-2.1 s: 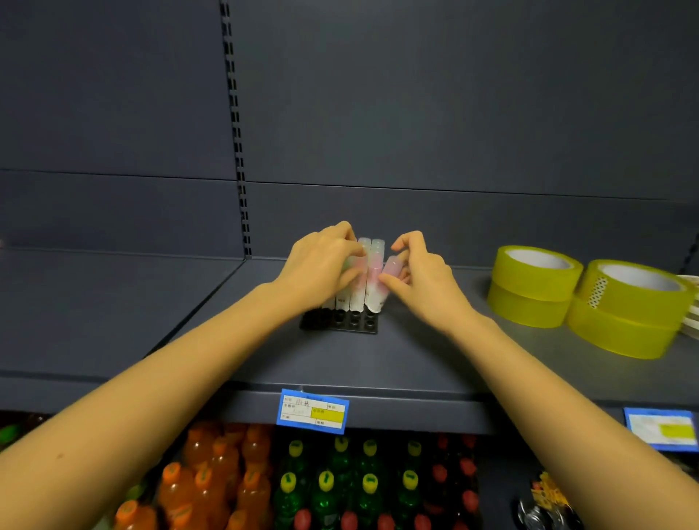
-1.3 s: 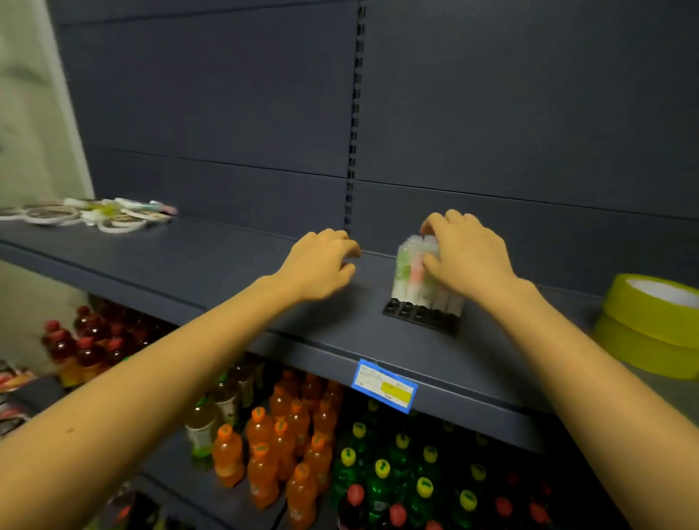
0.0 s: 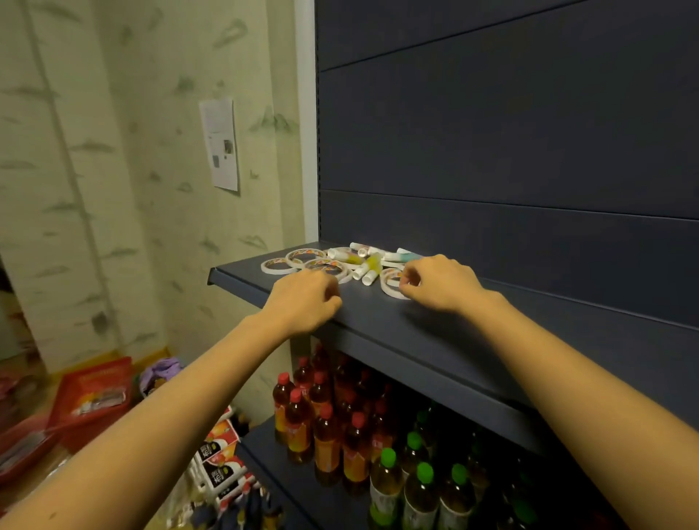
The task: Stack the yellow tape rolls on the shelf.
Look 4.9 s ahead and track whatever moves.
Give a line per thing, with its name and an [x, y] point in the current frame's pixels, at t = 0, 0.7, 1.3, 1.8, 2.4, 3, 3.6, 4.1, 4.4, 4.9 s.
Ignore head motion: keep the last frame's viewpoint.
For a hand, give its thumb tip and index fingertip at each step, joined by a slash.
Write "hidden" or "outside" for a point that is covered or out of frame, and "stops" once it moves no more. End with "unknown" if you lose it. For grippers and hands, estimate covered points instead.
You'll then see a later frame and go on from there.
yellow glue tube: [372, 273] [372, 273] [386, 264] [467, 290] outside hidden outside outside outside outside
yellow glue tube: [364, 268] [364, 268] [379, 271] [398, 252] outside outside outside outside outside outside
left hand: [336, 294]/[335, 296] [334, 251]/[335, 252] [381, 256]/[364, 260] [412, 243]/[387, 240] outside outside outside outside outside outside
right hand: [404, 279]/[405, 287] [368, 263]/[378, 264] [384, 247]/[389, 243] [464, 265]/[478, 261] outside unknown

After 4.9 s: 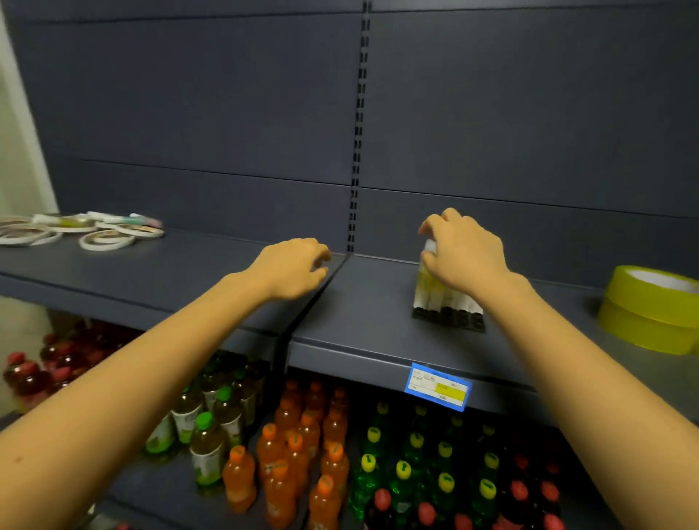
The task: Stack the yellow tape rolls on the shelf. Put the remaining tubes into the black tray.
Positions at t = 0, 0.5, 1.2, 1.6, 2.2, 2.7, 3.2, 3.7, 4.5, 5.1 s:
thin white tape roll: [140, 229] [140, 229] [140, 229] [140, 229] [141, 231] [170, 228] [210, 282] [395, 407] outside outside
thin white tape roll: [113, 237] [113, 237] [113, 237] [113, 237] [108, 235] [120, 232] [187, 265] [319, 324] outside outside
left hand: [326, 264]/[329, 253] [140, 263]/[144, 266] outside [16, 231]/[13, 241] [73, 219]/[43, 230] [87, 214]/[62, 222] [156, 242]/[131, 252] [291, 293]/[250, 299] [683, 366]/[643, 371] outside
right hand: [425, 244]/[422, 225] [225, 271]/[229, 267] [66, 249]/[73, 256] [121, 222]/[135, 234] [146, 224]/[152, 232] [176, 222]/[192, 238] [221, 278]/[241, 302] [426, 413]/[468, 482] outside outside

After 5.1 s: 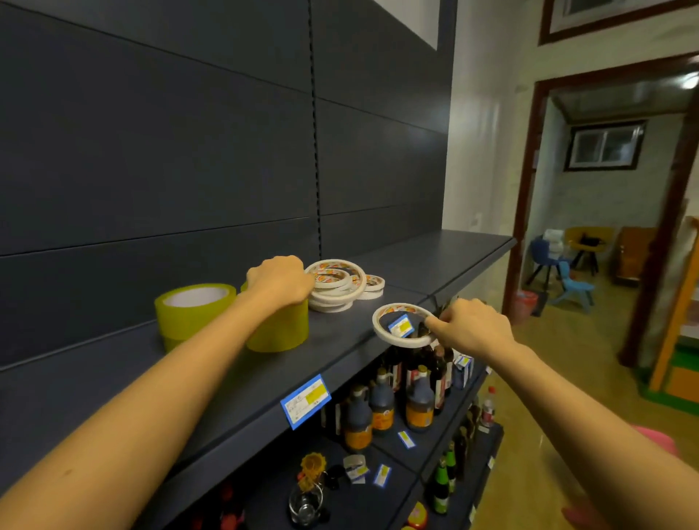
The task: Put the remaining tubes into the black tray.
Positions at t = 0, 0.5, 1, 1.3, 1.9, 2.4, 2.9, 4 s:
thin white tape roll: [405, 325] [388, 277] [369, 278] stops
thin white tape roll: [334, 281] [329, 263] [331, 270] stops
left hand: [302, 271]/[295, 282] [311, 254]/[304, 264] [310, 251]/[295, 261] [274, 247]/[254, 257] outside unknown
right hand: [421, 310]/[443, 335] [397, 268]/[410, 283] [375, 266]/[384, 269] [335, 241]/[340, 243] [69, 397]/[74, 394] unknown

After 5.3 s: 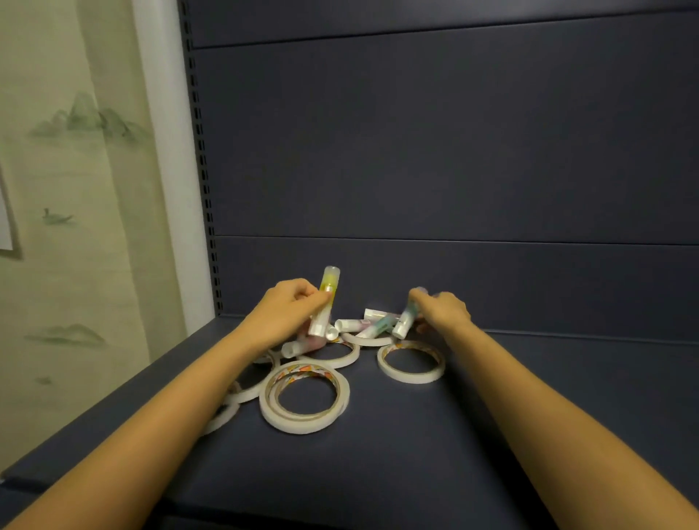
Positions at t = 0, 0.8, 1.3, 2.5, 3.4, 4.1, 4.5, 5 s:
yellow glue tube: [324, 301] outside outside outside outside hidden hidden hidden
teal glue tube: [408, 314] outside outside outside outside hidden hidden hidden
left hand: [331, 289]/[326, 307] outside outside outside outside outside outside outside
right hand: [412, 289]/[416, 313] outside outside outside outside outside outside outside

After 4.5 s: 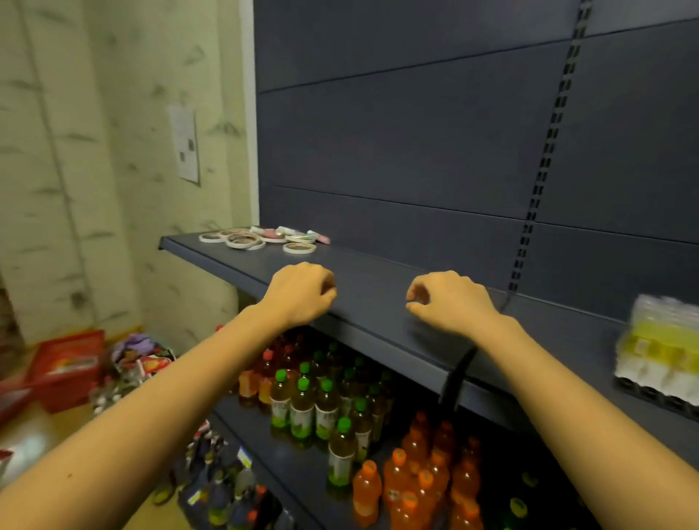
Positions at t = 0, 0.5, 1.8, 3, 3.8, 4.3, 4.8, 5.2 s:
teal glue tube: hidden [302, 237] [302, 237] [313, 228] [411, 297] [622, 408] outside outside
pink glue tube: hidden hidden [289, 232] [299, 230] [386, 258] [523, 320] [608, 322] [612, 325]
left hand: [333, 283]/[330, 286] [207, 264]/[208, 268] [260, 213]/[262, 216] [302, 229]/[296, 230] [388, 256]/[392, 250] [533, 323]/[537, 301] [624, 321]/[625, 297] [627, 324]/[625, 300]
right hand: [407, 296]/[405, 294] [271, 265]/[273, 269] [304, 229]/[308, 223] [313, 222]/[320, 218] [415, 279]/[431, 276] [630, 380]/[670, 374] outside outside

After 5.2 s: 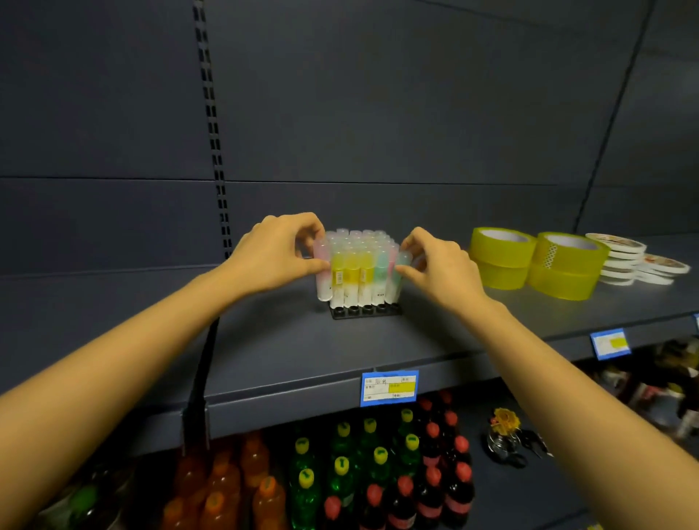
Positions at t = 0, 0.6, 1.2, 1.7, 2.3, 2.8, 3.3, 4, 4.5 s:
teal glue tube: [398, 278] [404, 275] [410, 258] hidden hidden hidden hidden hidden hidden
pink glue tube: [323, 270] [342, 285] [345, 287] [345, 287] hidden hidden hidden hidden hidden
left hand: [333, 265]/[325, 244] [349, 270]/[338, 253] [323, 265]/[319, 232] outside outside outside outside outside outside
right hand: [393, 262]/[402, 247] [398, 264]/[397, 236] [366, 288]/[358, 284] [73, 340]/[67, 333] outside outside outside outside outside

